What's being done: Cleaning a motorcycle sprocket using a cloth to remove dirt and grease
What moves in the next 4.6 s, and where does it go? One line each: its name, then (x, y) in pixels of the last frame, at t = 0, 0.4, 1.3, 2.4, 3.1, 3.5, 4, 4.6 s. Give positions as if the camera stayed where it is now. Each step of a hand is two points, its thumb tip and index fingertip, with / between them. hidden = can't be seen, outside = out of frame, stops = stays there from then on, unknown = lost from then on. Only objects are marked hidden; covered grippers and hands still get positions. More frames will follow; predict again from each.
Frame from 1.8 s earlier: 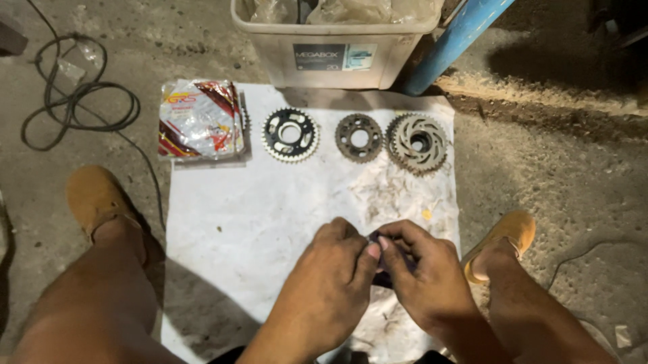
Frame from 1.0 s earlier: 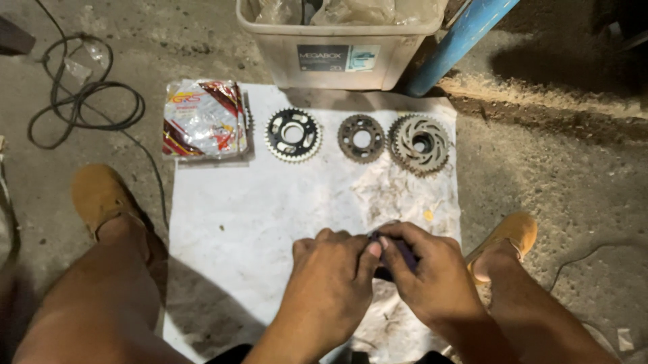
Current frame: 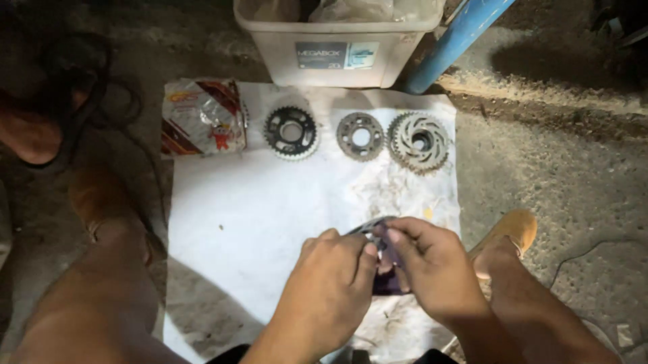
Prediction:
dark metal sprocket: (362, 239) (370, 248) (366, 247) (349, 256) (343, 268) (356, 264) (357, 249) (346, 254)
purple cloth: (387, 266) (386, 251) (379, 250) (393, 259) (386, 256) (396, 272) (386, 261) (374, 263)
left hand: (371, 252)/(371, 270) (367, 260)/(368, 271) (368, 257)/(371, 271) (368, 257)/(346, 276) (363, 264)/(339, 288) (381, 258)/(353, 283) (370, 247)/(338, 278) (373, 249)/(349, 259)
right hand: (391, 238)/(377, 233) (397, 237)/(381, 236) (396, 243)/(379, 235) (383, 249)/(375, 227) (387, 251)/(379, 235) (405, 242)/(381, 241) (383, 250)/(370, 244) (380, 254)/(367, 244)

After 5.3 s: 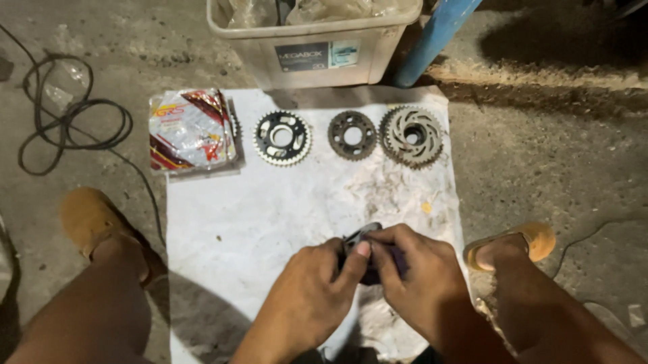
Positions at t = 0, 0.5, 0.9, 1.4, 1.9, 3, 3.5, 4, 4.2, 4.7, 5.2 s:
purple cloth: (387, 263) (375, 284) (383, 263) (379, 277) (364, 262) (404, 246) (372, 273) (409, 241) (399, 260) (382, 262) (382, 276)
left hand: (362, 253)/(346, 277) (360, 262)/(343, 280) (354, 270)/(339, 274) (347, 274)/(349, 270) (346, 274)/(343, 267) (353, 275)/(353, 266) (352, 277)/(364, 271) (359, 264)/(361, 267) (363, 267)/(367, 254) (346, 281)/(333, 212) (368, 266)/(354, 235)
right hand: (376, 253)/(376, 241) (374, 252)/(365, 238) (367, 259)/(362, 246) (374, 249)/(363, 243) (367, 255)/(357, 243) (371, 272)/(359, 248) (376, 260)/(367, 245) (377, 252)/(377, 240) (377, 254)/(377, 242) (369, 263)/(365, 249) (376, 262)/(374, 251)

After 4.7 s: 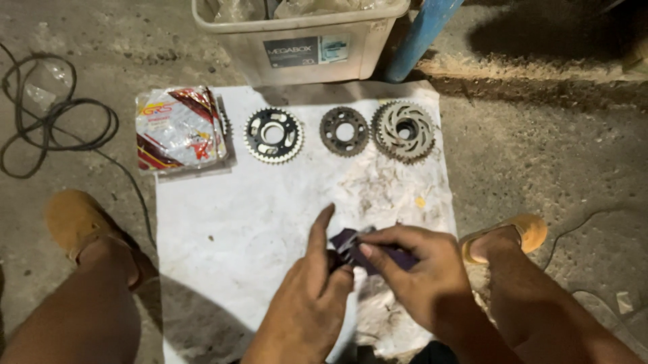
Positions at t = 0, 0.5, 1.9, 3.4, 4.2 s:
purple cloth: (378, 257) (378, 271) (376, 270) (406, 233) (376, 268)
left hand: (342, 277)/(327, 209) (364, 261)/(349, 231) (356, 266)/(352, 226) (354, 262)/(356, 251) (370, 260)/(365, 264)
right hand: (365, 258)/(361, 244) (372, 257)/(369, 246) (374, 250)/(371, 241) (368, 261)/(369, 253) (372, 257)/(372, 252)

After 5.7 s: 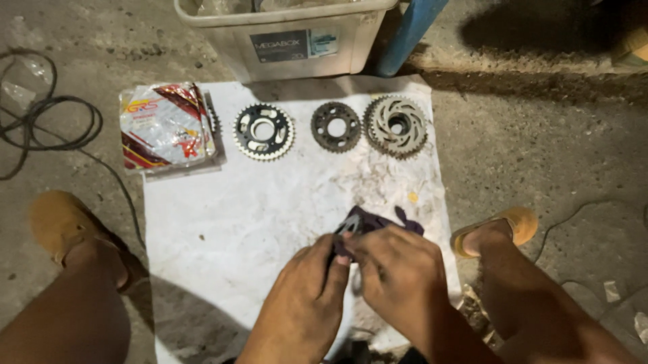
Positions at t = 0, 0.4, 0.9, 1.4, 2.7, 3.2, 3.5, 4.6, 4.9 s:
purple cloth: (377, 226) (367, 261) (384, 256) (376, 258) (373, 260) (380, 253) (381, 249) (351, 238) (352, 236)
left hand: (343, 263)/(346, 247) (346, 266)/(351, 243) (348, 271)/(343, 239) (340, 270)/(348, 251) (345, 270)/(351, 259) (355, 263)/(356, 247) (354, 259)/(356, 241) (355, 251)/(360, 263) (360, 258)/(361, 273)
right hand: (362, 252)/(352, 241) (366, 243)/(362, 234) (393, 221)/(383, 211) (385, 236)/(372, 225) (353, 268)/(346, 261) (365, 260)/(362, 245) (365, 251)/(357, 242) (361, 251)/(354, 232) (368, 254)/(361, 226)

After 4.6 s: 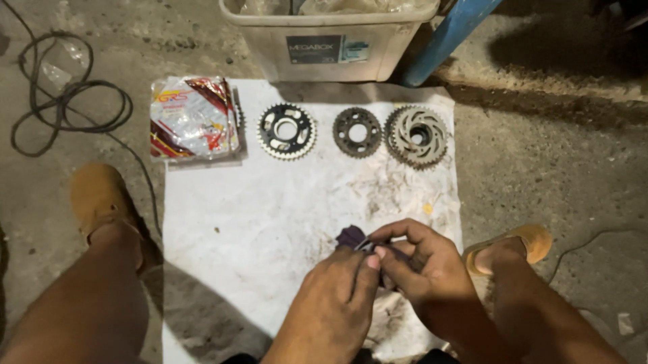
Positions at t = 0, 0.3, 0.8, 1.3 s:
purple cloth: (369, 249) (369, 247) (388, 279) (392, 267)
right hand: (378, 263)/(372, 243) (385, 267)/(379, 237) (389, 256)/(399, 248) (384, 264)/(394, 259)

